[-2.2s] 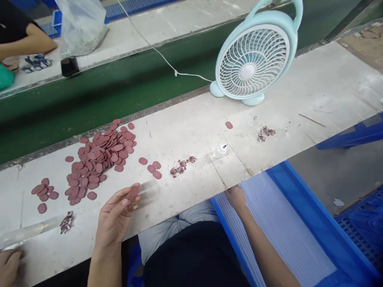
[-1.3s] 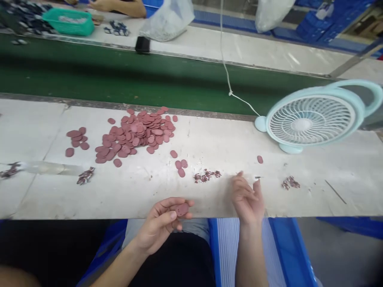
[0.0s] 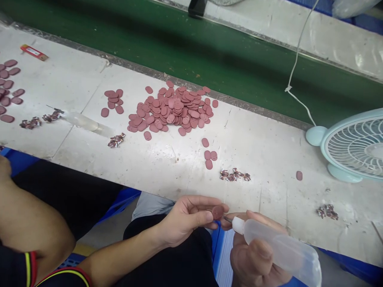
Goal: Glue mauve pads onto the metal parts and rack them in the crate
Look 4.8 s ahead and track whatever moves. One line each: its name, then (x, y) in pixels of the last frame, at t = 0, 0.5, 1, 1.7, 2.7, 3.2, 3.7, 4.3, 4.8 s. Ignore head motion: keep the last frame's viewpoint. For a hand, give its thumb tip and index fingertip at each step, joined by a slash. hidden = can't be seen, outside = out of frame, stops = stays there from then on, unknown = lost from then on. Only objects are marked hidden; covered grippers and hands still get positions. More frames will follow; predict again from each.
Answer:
translucent glue bottle: (280, 250) (283, 253) (292, 246) (280, 194) stops
mauve oval pad: (218, 212) (218, 213) (218, 212) (204, 197) (218, 212) (220, 212) (231, 208) (277, 246) hidden
mauve oval pad: (209, 164) (209, 164) (209, 164) (209, 164) (209, 164) (209, 164) (209, 164) (202, 167) (199, 175)
small mauve and silver metal part: (245, 176) (245, 176) (245, 176) (247, 176) (221, 210) (222, 208) (231, 206) (274, 251) hidden
left hand: (215, 214)/(221, 202) (215, 215)/(222, 203) (214, 215)/(221, 204) (200, 198)/(207, 190) (215, 220)/(217, 206) (218, 216)/(219, 219) (223, 207)/(226, 204) (206, 179)/(211, 174) (206, 182)/(208, 172)
right hand: (254, 235)/(254, 218) (262, 235)/(252, 216) (255, 246)/(234, 231) (253, 185)/(249, 172) (224, 221)/(221, 208) (226, 219)/(224, 211) (238, 214)/(236, 206) (283, 253)/(281, 250) (246, 215)/(246, 216)

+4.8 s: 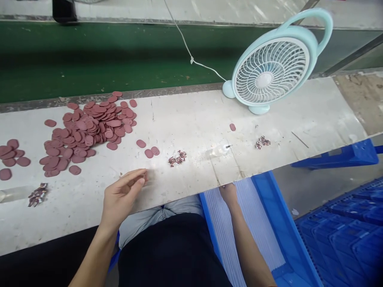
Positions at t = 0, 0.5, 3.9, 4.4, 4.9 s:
mauve oval pad: (144, 177) (135, 182) (167, 199) (154, 195) (153, 195)
small mauve and silver metal part: hidden hidden (172, 156) (172, 156) (185, 153)
left hand: (145, 180)/(146, 170) (131, 184)/(133, 176) (162, 202)/(165, 190) (148, 198)/(151, 189) (146, 198)/(150, 188)
right hand: (219, 180)/(220, 181) (231, 176)/(231, 181) unknown

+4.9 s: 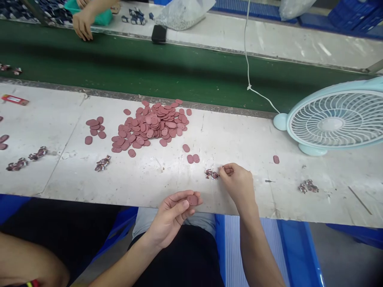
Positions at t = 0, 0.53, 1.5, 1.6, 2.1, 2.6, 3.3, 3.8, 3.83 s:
mauve oval pad: (192, 200) (202, 208) (205, 209) (205, 209) (218, 202) (289, 235) hidden hidden hidden
mauve oval pad: (190, 159) (190, 159) (190, 159) (190, 159) (190, 159) (188, 166) (185, 180) (182, 186) (182, 188)
small mauve and silver metal part: (228, 171) (210, 205) (211, 204) (211, 204) (224, 199) (297, 240) hidden hidden hidden
left hand: (189, 201)/(193, 193) (199, 215)/(200, 202) (202, 215)/(202, 214) (202, 215)/(203, 214) (204, 200)/(207, 194) (200, 164)/(202, 164) (191, 181)/(190, 176) (183, 192)/(186, 179) (182, 194)/(185, 180)
right hand: (221, 167)/(222, 170) (211, 217)/(210, 201) (210, 216)/(211, 205) (210, 215)/(212, 205) (223, 207)/(224, 201) (293, 238)/(296, 236) unknown

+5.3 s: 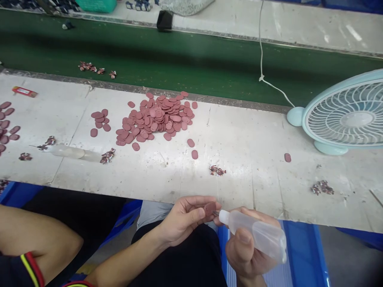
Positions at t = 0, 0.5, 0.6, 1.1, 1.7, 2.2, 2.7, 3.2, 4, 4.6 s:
translucent glue bottle: hidden hidden (264, 237) (263, 234) (258, 183) (257, 180) stops
mauve oval pad: (209, 209) (210, 209) (211, 208) (210, 208) (197, 196) (196, 193) (204, 203) (208, 207) (212, 202) (296, 245)
small mauve and silver metal part: (221, 172) (221, 172) (221, 172) (221, 172) (221, 172) (234, 181) (216, 210) (217, 207) (221, 201) (312, 253)
left hand: (206, 210)/(215, 200) (206, 210)/(215, 200) (207, 210)/(216, 201) (206, 208)/(214, 198) (193, 196)/(198, 189) (193, 195)/(197, 187) (204, 207)/(205, 198) (206, 210)/(206, 205) (210, 206)/(210, 211) (199, 163)/(202, 160)

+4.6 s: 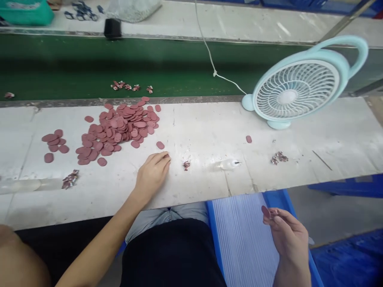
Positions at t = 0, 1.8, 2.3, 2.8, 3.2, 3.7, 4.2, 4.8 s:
bunch of small metal parts: (128, 87) (144, 82) (151, 82) (163, 77) (177, 84) (194, 108) (195, 122) (192, 120)
left hand: (170, 163)/(173, 159) (153, 174)/(160, 172) (154, 175)/(159, 171) (152, 174)/(159, 171) (152, 175)/(159, 170) stops
right hand: (272, 214)/(272, 210) (154, 81)/(163, 78) (150, 85)/(156, 81) (157, 86)/(162, 79) (170, 91)/(175, 86) (184, 106)/(188, 106) (169, 102)/(172, 97) (184, 127)/(186, 120)

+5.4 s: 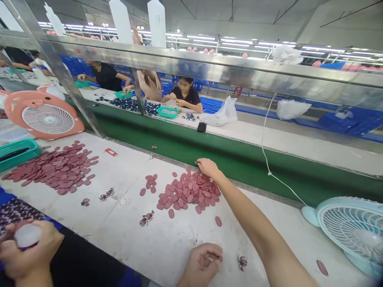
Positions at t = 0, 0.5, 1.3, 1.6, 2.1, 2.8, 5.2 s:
mauve oval pad: hidden hidden (218, 268) outside outside outside outside
bunch of small metal parts: (252, 217) (255, 225) stops
small mauve and silver metal part: (197, 163) (242, 193) hidden hidden hidden hidden hidden
left hand: (218, 258)/(221, 256) (219, 260)/(222, 255) (217, 268)/(216, 263) outside outside outside/(233, 286) outside
right hand: (197, 167)/(198, 163) (219, 184)/(221, 182) outside/(298, 286) outside outside outside outside

